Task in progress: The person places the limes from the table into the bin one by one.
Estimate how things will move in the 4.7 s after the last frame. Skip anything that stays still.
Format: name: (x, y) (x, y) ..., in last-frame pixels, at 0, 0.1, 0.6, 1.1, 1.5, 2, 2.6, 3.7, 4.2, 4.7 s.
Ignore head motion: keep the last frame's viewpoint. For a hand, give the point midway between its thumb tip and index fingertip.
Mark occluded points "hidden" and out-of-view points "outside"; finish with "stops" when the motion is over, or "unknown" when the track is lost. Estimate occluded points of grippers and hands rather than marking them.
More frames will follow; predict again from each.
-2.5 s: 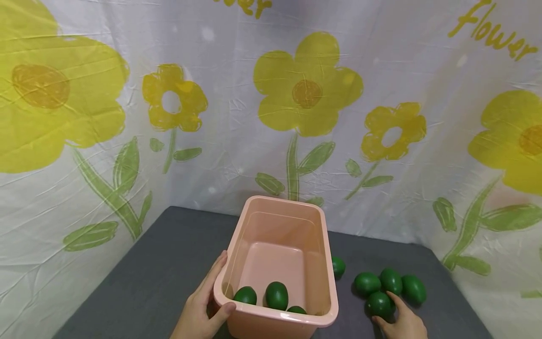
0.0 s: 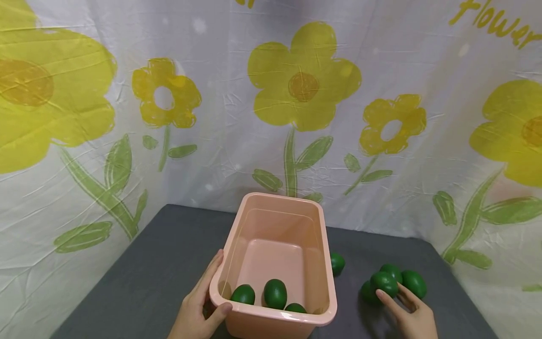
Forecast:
green lime: (384, 284) (383, 284) (376, 279) (372, 272) (365, 260) (352, 251) (323, 247) (287, 254) stops
right hand: (383, 285) (383, 285) (376, 280) (370, 270) (362, 257) (347, 248) (320, 245) (315, 246) (327, 246) (344, 254)

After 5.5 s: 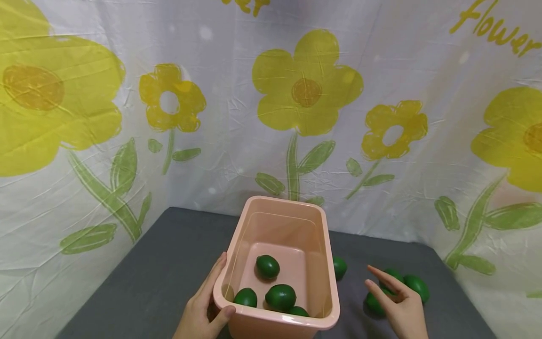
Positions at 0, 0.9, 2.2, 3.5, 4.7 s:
green lime: (375, 303) (375, 303) (375, 303) (381, 296) (385, 293)
right hand: (362, 269) (376, 285) (377, 304) (379, 298) (384, 289)

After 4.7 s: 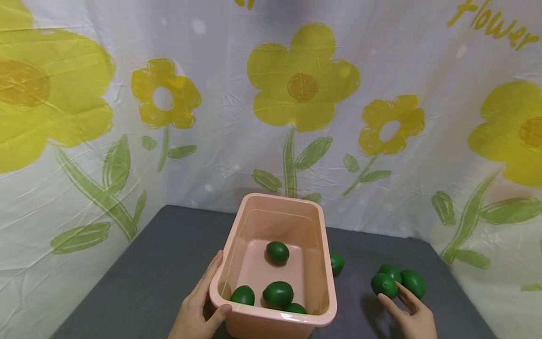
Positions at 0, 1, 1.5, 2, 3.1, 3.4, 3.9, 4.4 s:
green lime: (384, 285) (377, 284) (377, 280) (374, 274) (359, 257) (355, 256) (338, 252) (320, 255)
right hand: (381, 285) (378, 284) (377, 280) (373, 272) (357, 255) (351, 253) (336, 251) (317, 252)

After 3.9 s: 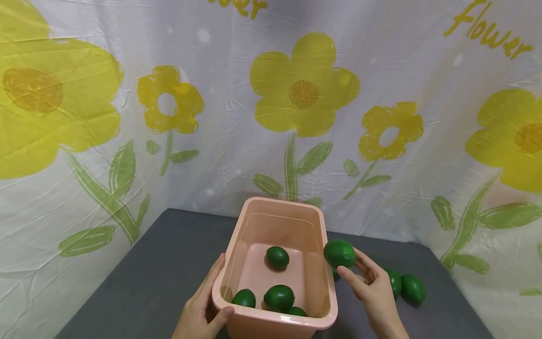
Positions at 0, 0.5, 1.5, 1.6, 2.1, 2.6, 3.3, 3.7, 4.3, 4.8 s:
green lime: (339, 254) (322, 257) (278, 298) stops
right hand: (336, 254) (318, 255) (316, 256) (318, 256) (330, 255) (350, 259) (354, 261) (343, 266) (336, 270) (333, 269)

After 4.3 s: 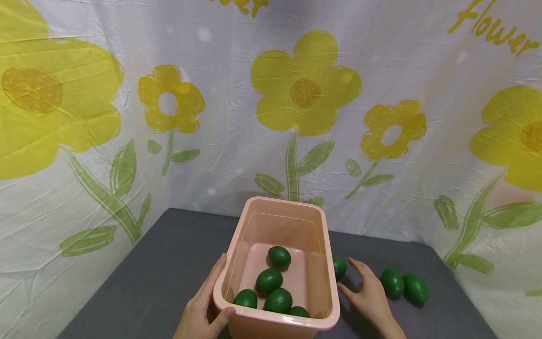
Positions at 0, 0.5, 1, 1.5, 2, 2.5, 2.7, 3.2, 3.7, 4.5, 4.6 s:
green lime: (339, 267) (339, 267) (339, 266) (339, 266) (339, 268) (351, 270) (357, 269) (365, 263) (362, 252) (340, 246) (334, 245)
right hand: (338, 270) (335, 269) (331, 266) (331, 267) (332, 269) (346, 269) (353, 268) (363, 263) (358, 254) (336, 248) (332, 248)

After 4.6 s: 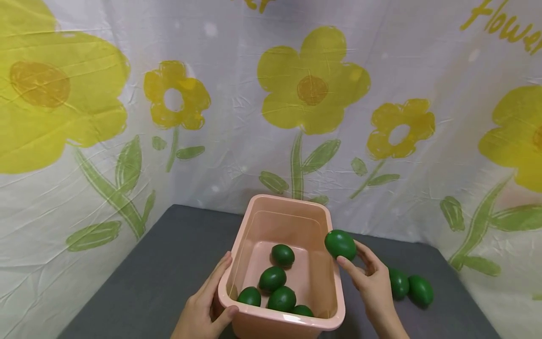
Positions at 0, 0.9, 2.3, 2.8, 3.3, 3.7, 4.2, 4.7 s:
green lime: (340, 245) (318, 246) (302, 284) stops
right hand: (337, 247) (315, 246) (352, 252) (367, 265) (384, 273) (389, 277) stops

